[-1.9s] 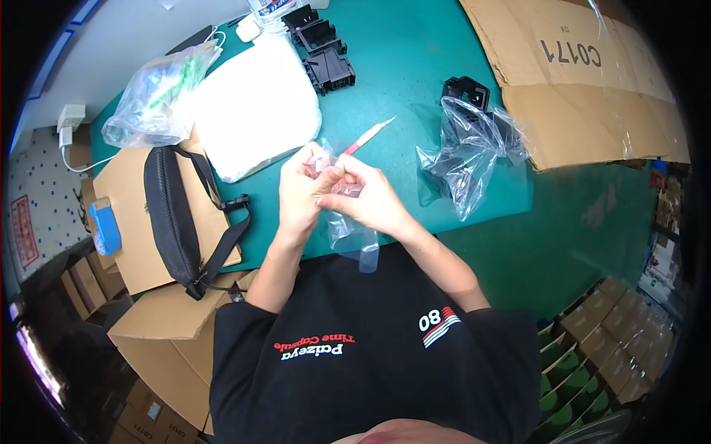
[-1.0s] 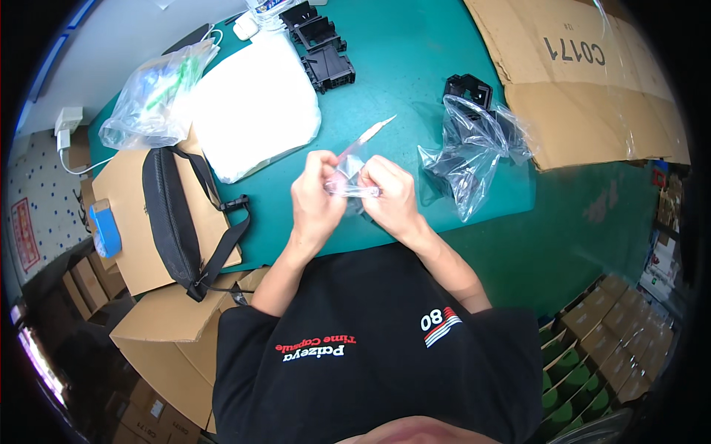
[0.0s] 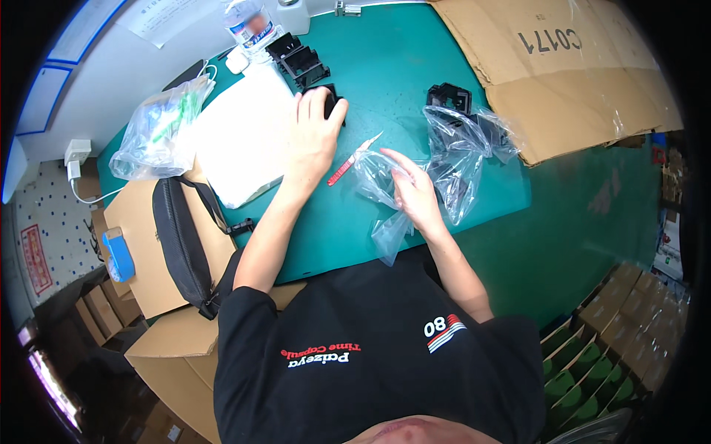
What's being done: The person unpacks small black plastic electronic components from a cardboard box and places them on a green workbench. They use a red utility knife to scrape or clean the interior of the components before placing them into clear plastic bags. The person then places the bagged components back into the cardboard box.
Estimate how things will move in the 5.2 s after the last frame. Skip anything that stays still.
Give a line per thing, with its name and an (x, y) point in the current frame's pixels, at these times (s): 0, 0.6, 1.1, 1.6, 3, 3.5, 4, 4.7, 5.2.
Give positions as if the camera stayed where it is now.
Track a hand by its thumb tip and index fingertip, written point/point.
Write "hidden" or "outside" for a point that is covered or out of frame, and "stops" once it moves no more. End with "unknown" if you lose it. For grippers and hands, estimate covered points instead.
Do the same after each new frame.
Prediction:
black plastic housing: (323, 100) (346, 123) (353, 199) (350, 170) (394, 140) (404, 140) stops
clear plastic bag: (375, 176) (375, 173) (360, 169) (362, 168) (399, 142) (406, 148) stops
clear plastic bag: (390, 235) (386, 236) (387, 248) hidden (405, 254) (387, 238) (354, 224) (327, 217) (336, 210)
left hand: (332, 122)/(343, 95) (344, 137)/(331, 107) (345, 215)/(341, 187) (346, 193)/(339, 171) (376, 140)/(372, 145) (367, 225)/(372, 202) (326, 202)/(329, 206) (325, 221)/(312, 238) (327, 216)/(318, 210)
right hand: (392, 174)/(381, 156) (394, 173)/(382, 151) (374, 173)/(362, 168) (361, 208)/(368, 192) (435, 177)/(444, 150) (441, 160)/(409, 147) (352, 205)/(347, 187) (312, 249)/(329, 217) (355, 208)/(347, 196)

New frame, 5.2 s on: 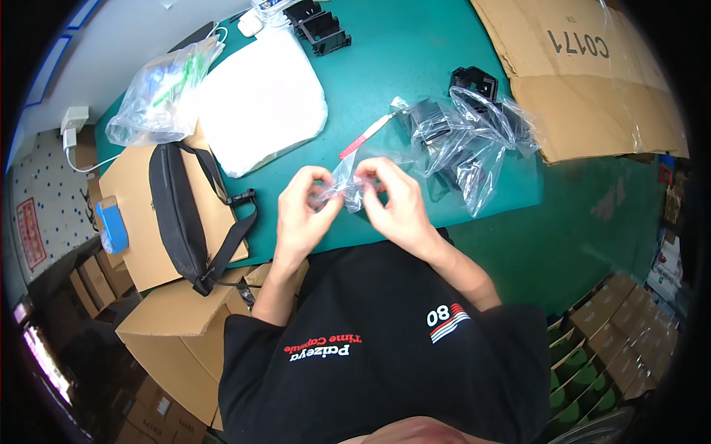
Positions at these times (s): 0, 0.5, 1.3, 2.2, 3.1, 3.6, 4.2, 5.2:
black plastic housing: (325, 33) (325, 33) (330, 30) (345, 175) (342, 151) (363, 147) (366, 160) (420, 172)
clear plastic bag: (348, 186) (351, 175) (369, 185) (361, 144) (347, 150) (360, 150) (373, 162) (423, 176)
left hand: (337, 191)/(328, 184) (337, 180)/(332, 177) (333, 46)/(327, 32) (331, 194)/(334, 157) (346, 171)/(321, 143) (343, 187)/(330, 159) (344, 154)/(337, 144) (285, 106)/(274, 104)
right hand: (368, 185)/(362, 172) (354, 178)/(351, 158) (375, 161)/(361, 155) (369, 149)/(363, 128) (335, 199)/(356, 179) (377, 147)/(388, 156) (412, 185)/(397, 163) (468, 417)/(440, 433)

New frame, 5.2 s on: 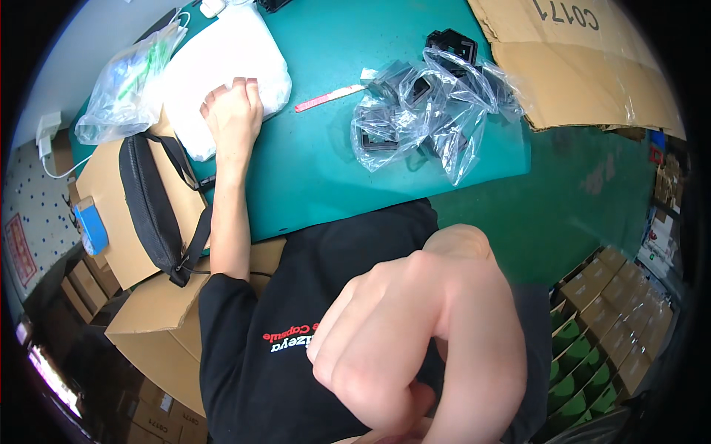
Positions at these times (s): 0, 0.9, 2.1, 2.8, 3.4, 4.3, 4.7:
black plastic housing: (274, 3) (274, 3) (274, 3) (274, 3) outside (309, 135) (289, 112)
clear plastic bag: hidden (303, 168) (320, 137) (297, 128) (341, 116) (326, 91) (296, 91)
left hand: (250, 82)/(240, 82) (268, 133)/(257, 105) (299, 145)/(283, 155) (267, 112)/(259, 105) (282, 2)/outside (288, 150)/(297, 110) (296, 141)/(272, 117)
right hand: (447, 419)/(409, 443) (291, 140)/(296, 136) (331, 129)/(331, 99) (325, 112)/(322, 105) (361, 85)/(343, 91) (347, 98)/(338, 80) (327, 136)/(329, 122)

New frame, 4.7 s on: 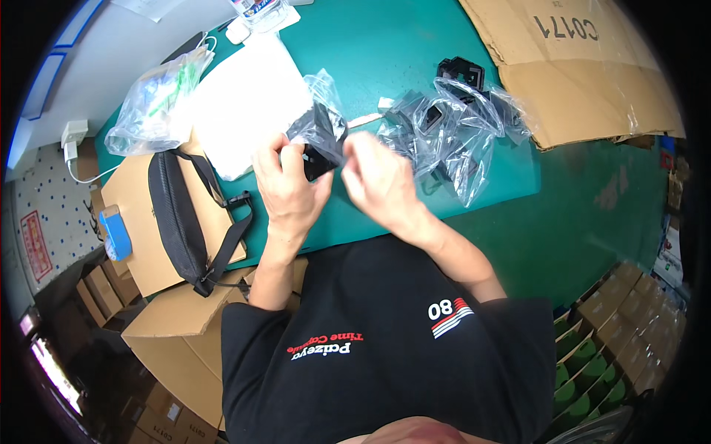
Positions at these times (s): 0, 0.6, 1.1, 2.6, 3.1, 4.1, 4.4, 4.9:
black plastic housing: (420, 111) (420, 111) (420, 111) (420, 111) (418, 113) (361, 164) stops
black plastic housing: (397, 142) (397, 142) (397, 142) (399, 160) (361, 157) (325, 174) (325, 170) (321, 175)
black plastic housing: (315, 141) (314, 140) (322, 190) (361, 153) (320, 162) (293, 184) (294, 181) (292, 187)
clear plastic bag: (420, 113) (420, 113) (420, 113) (420, 113) (416, 113) (357, 169) stops
clear plastic bag: (398, 145) (398, 145) (398, 145) (399, 158) (367, 160) (324, 170) (324, 167) (320, 172)
clear plastic bag: (320, 120) (316, 149) (317, 195) (359, 148) (317, 158) (291, 178) (292, 176) (289, 181)
left hand: (320, 166)/(298, 144) (312, 152)/(289, 156) (288, 194)/(290, 192) (371, 191)/(379, 168) (346, 184)/(348, 168) (332, 198)/(325, 172) (349, 198)/(334, 170) (345, 212)/(324, 178)
right hand: (348, 163)/(350, 149) (337, 199)/(346, 198) (338, 217)/(334, 209) (401, 183)/(416, 151) (420, 145)/(429, 121) (370, 178)/(367, 165) (367, 169)/(369, 159) (369, 172)/(356, 140)

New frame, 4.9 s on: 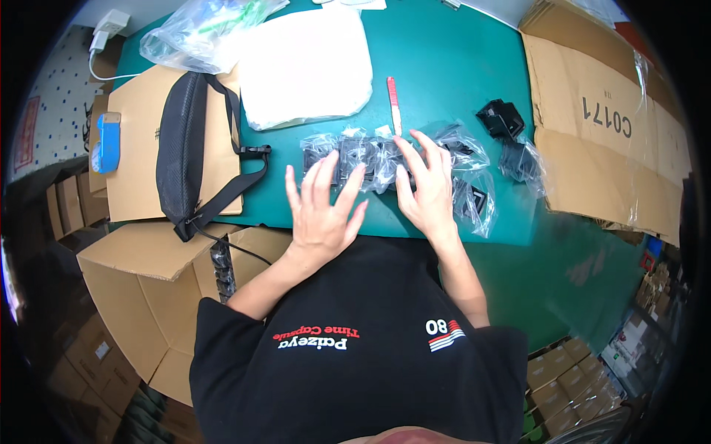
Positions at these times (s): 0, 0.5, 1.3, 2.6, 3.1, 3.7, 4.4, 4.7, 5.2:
black plastic housing: (386, 163) (381, 160) (405, 161) hidden hidden hidden hidden hidden hidden
clear plastic bag: (384, 165) (380, 163) (407, 164) hidden hidden hidden hidden hidden hidden
black component in clear bag: (460, 148) (460, 148) (460, 148) (460, 148) (460, 148) (360, 211) (314, 248) (193, 299) (232, 302)
left hand: (359, 203)/(358, 162) (326, 177)/(328, 150) (372, 174)/(388, 159) (201, 212)/(197, 206) (191, 204)/(187, 201) (337, 257)/(329, 222) (321, 264)/(309, 248) (185, 301)/(181, 299) (218, 303)/(216, 305)
right hand: (397, 173)/(398, 139) (368, 178)/(374, 141) (419, 171)/(432, 126) (512, 181)/(521, 164) (458, 170)/(485, 121) (389, 208)/(382, 201) (331, 262)/(317, 248) (387, 205)/(380, 199) (411, 199)/(406, 197)

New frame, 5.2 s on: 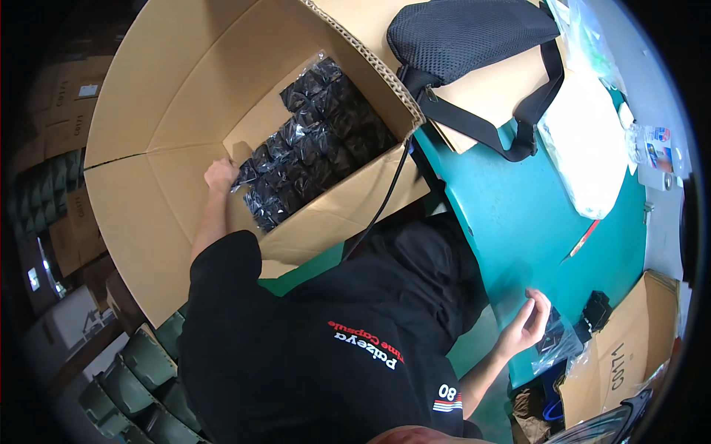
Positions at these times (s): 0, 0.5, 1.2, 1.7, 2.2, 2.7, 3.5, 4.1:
black component in clear bag: (554, 339) (554, 339) (554, 339) (554, 339) (544, 331) (563, 305) (559, 301) (556, 309)
black component in clear bag: (576, 343) (576, 343) (576, 343) (576, 343) (576, 343) (576, 343) (545, 331) (543, 322)
left hand: (232, 161)/(227, 159) (239, 167)/(232, 165) (245, 158)/(236, 161) (242, 150)/(241, 144) (233, 119)/(231, 117) (489, 283)/(526, 286) (533, 290)/(555, 298) (536, 302)/(547, 308)
right hand: (530, 299)/(529, 294) (529, 293)/(527, 288) (526, 299)/(525, 293) (528, 335)/(533, 331) (527, 337)/(551, 346) (559, 350)/(572, 366) (516, 340)/(560, 350) (543, 322)/(553, 323)

